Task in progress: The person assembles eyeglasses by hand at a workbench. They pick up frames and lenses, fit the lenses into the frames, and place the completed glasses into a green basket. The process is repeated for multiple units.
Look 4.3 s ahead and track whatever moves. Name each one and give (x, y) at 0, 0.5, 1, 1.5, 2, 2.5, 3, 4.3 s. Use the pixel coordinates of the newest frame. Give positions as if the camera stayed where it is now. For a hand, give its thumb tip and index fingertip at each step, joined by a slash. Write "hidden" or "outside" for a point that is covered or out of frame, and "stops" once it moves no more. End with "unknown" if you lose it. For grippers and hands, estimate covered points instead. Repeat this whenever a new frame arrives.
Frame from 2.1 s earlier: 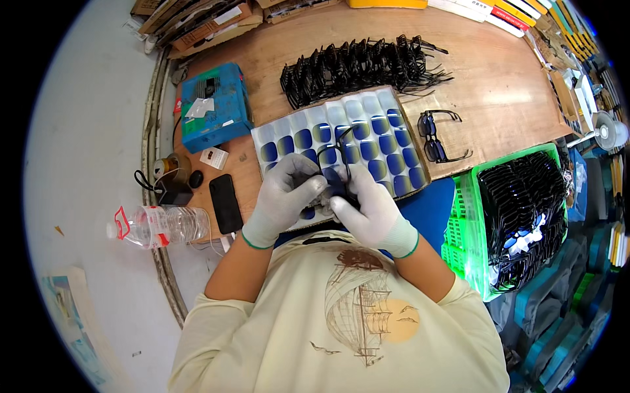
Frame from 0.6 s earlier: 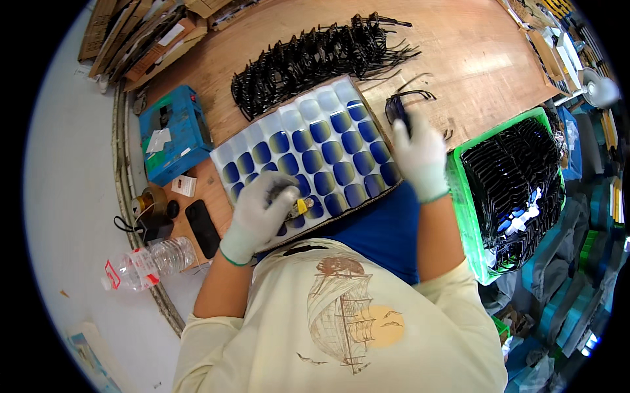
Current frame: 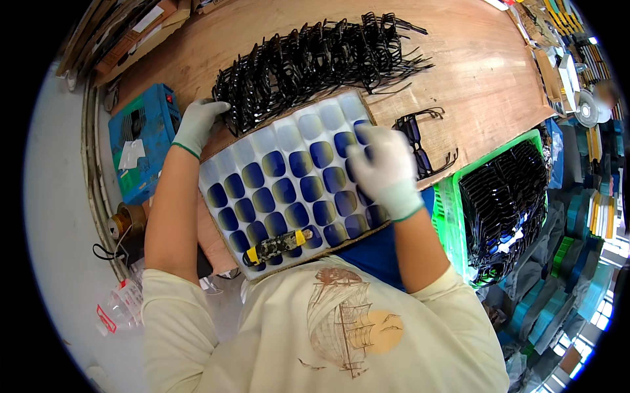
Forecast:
black sunglasses frame: (219, 110) (212, 196) (294, 247) (299, 256) (302, 247) (313, 249) (349, 214) (309, 244)
blue gradient lens: (365, 133) (302, 204) (302, 266) (307, 268) (310, 258) hidden hidden hidden
blue gradient lens: hidden hidden hidden hidden hidden hidden (294, 190) (307, 240)
left hand: (225, 101)/(226, 102) (216, 191)/(221, 179) (293, 272)/(300, 259) (299, 287)/(301, 276) (302, 280)/(296, 262) (285, 181)/(272, 164) (294, 200)/(288, 193) (299, 259)/(298, 247)
right hand: (356, 147)/(363, 129) (296, 214)/(297, 197) (320, 261)/(317, 249) (321, 273)/(327, 269) (318, 275)/(321, 272) (338, 267)/(339, 248) (352, 236)/(351, 189) (321, 266)/(317, 251)

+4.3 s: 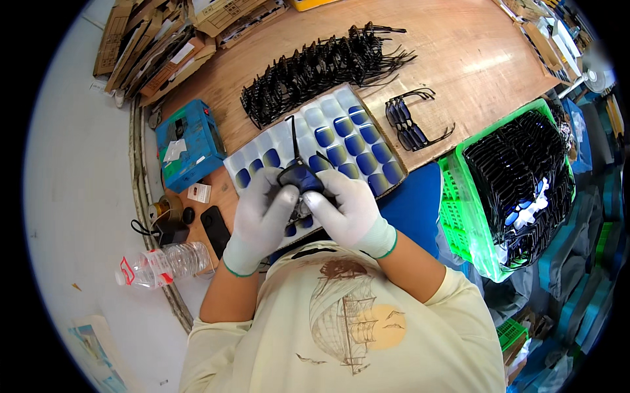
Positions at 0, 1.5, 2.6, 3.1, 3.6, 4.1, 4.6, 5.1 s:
black sunglasses frame: (299, 179) (413, 121) stops
black sunglasses frame: hidden (260, 172) (299, 217) (294, 204) (300, 207) (317, 196) (296, 215) (290, 224)
blue gradient lens: hidden (325, 145) (305, 215) (302, 202) hidden hidden hidden hidden
blue gradient lens: hidden hidden (264, 163) (264, 163) (269, 157) (301, 190) (293, 219) (288, 228)
left hand: (290, 190)/(293, 186) (268, 187)/(271, 177) (293, 230)/(295, 223) (293, 222)/(291, 208) (282, 158)/(269, 153) (288, 199)/(285, 190) (288, 222)/(296, 214) (282, 235)/(290, 217)
right hand: (310, 200)/(309, 191) (325, 149)/(325, 143) (315, 225)/(318, 225) (308, 216)/(314, 223) (321, 218)/(318, 199) (329, 218)/(323, 185) (315, 229)/(309, 231) (309, 238)/(305, 241)

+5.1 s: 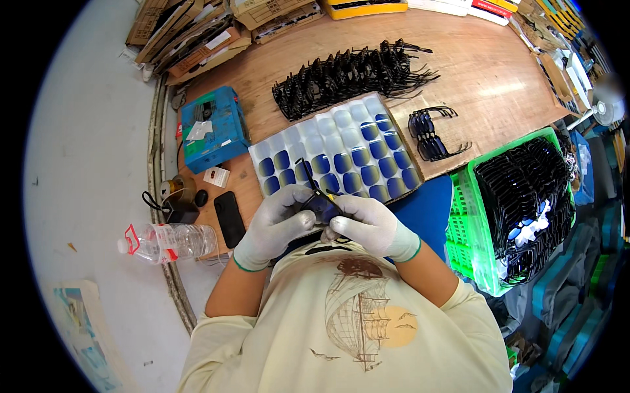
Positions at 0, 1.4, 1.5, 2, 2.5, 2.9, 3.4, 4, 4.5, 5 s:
black sunglasses frame: (321, 205) (429, 131) (429, 133) (436, 133) stops
black sunglasses frame: hidden (278, 100) (279, 101) (264, 108) (327, 192) (318, 227) (320, 208) (316, 199) (326, 215) (360, 182)
blue gradient lens: hidden (369, 142) (369, 142) (370, 136) (333, 199) (317, 229) (304, 208) (293, 198) hidden hidden
left hand: (310, 216)/(318, 201) (282, 99)/(279, 101) (288, 100)/(287, 105) (268, 109)/(271, 107) (323, 208)/(328, 204) (307, 243)/(313, 240) (308, 220)/(309, 219) (303, 211)/(304, 193) (304, 174)/(299, 163) (298, 173)/(294, 169)
right hand: (334, 224)/(328, 228) (416, 145)/(439, 132) (415, 147)/(438, 134) (373, 140)/(375, 124) (341, 203)/(341, 187) (334, 229)/(334, 233) (330, 211)/(329, 215) (328, 214)/(329, 212) (342, 234)/(344, 216) (358, 210)/(353, 182)

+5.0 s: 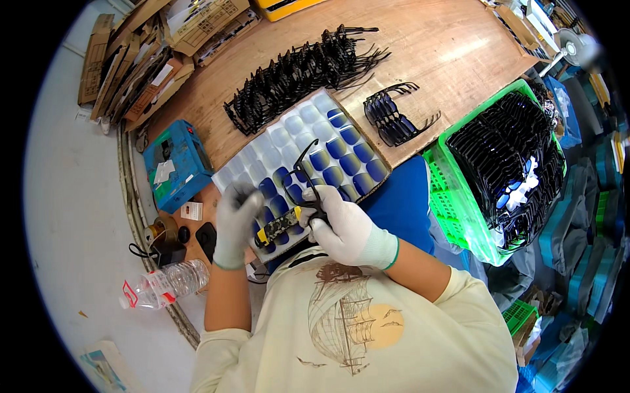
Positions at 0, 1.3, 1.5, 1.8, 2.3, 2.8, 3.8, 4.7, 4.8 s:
black sunglasses frame: (313, 196) (301, 206) (298, 209) (382, 105) (391, 111) (398, 112) stops
black sunglasses frame: hidden hidden hidden hidden (228, 128) (246, 191) (303, 221) (295, 232) (297, 245)
blue gradient lens: (246, 196) (302, 207) (299, 209) hidden hidden hidden hidden hidden hidden
blue gradient lens: hidden (335, 118) (335, 118) (335, 118) (335, 118) (333, 116) (302, 227) (291, 226) hidden
left hand: (257, 196)/(254, 192) (299, 223)/(295, 215) (301, 221)/(292, 217) (267, 159)/(261, 151) (227, 124)/(227, 125) (254, 201)/(256, 198) (294, 239)/(299, 230) (290, 244)/(288, 224) (278, 239)/(280, 216)
right hand: (320, 222)/(309, 195) (312, 223)/(317, 220) (314, 226)/(314, 220) (376, 123)/(384, 113) (380, 127)/(403, 107) (341, 120)/(342, 112) (317, 230)/(318, 225) (298, 230)/(296, 200) (302, 251)/(297, 235)

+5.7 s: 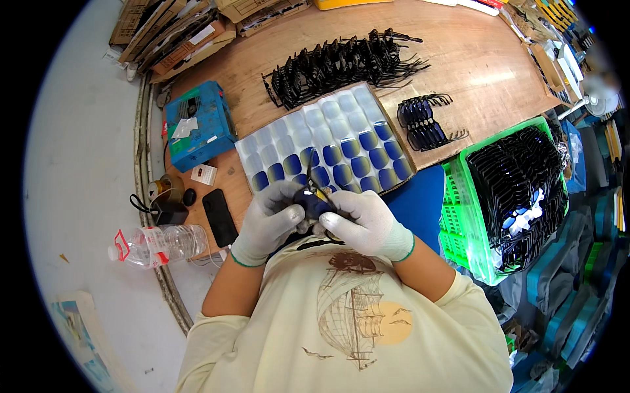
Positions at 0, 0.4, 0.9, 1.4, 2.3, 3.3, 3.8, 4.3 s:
black sunglasses frame: (315, 200) (321, 205) (312, 210) (334, 185) (434, 120) stops
black sunglasses frame: hidden hidden hidden hidden (268, 92) (332, 187) (334, 205) (331, 189)
blue gradient lens: hidden hidden hidden hidden hidden (339, 189) (338, 205) (334, 190)
left hand: (297, 211)/(305, 197) (311, 210)/(316, 207) (307, 199)/(306, 201) (332, 185)/(328, 181) (273, 98)/(269, 96) (328, 204)/(328, 197) (328, 222)/(330, 209) (321, 205)/(323, 191)
right hand: (326, 221)/(323, 215) (332, 221)/(325, 218) (325, 217)/(327, 217) (347, 186)/(348, 186) (376, 128)/(378, 126) (349, 195)/(349, 178) (346, 204)/(347, 212) (346, 208)/(353, 197)

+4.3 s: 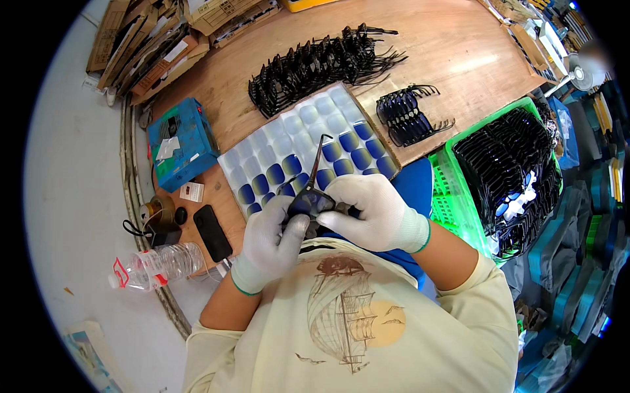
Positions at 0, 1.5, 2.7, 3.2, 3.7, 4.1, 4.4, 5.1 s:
black sunglasses frame: (311, 201) (328, 206) (327, 199) (423, 101) (406, 110) (407, 116) stops
black sunglasses frame: hidden hidden hidden hidden (240, 111) (229, 128) (272, 200) (314, 206)
blue gradient lens: hidden hidden hidden hidden (334, 160) (330, 155) (339, 197) (317, 208)
left hand: (303, 218)/(304, 203) (309, 213)/(309, 197) (320, 212)/(318, 208) (235, 90)/(229, 98) (247, 104)/(240, 107) (236, 126)/(236, 123) (273, 213)/(277, 206) (306, 226)/(310, 214)
right hand: (327, 219)/(333, 207) (338, 225)/(329, 219) (333, 214)/(337, 210) (414, 104)/(431, 103) (395, 115)/(406, 101) (334, 156)/(336, 146) (341, 211)/(340, 197) (330, 211)/(333, 212)

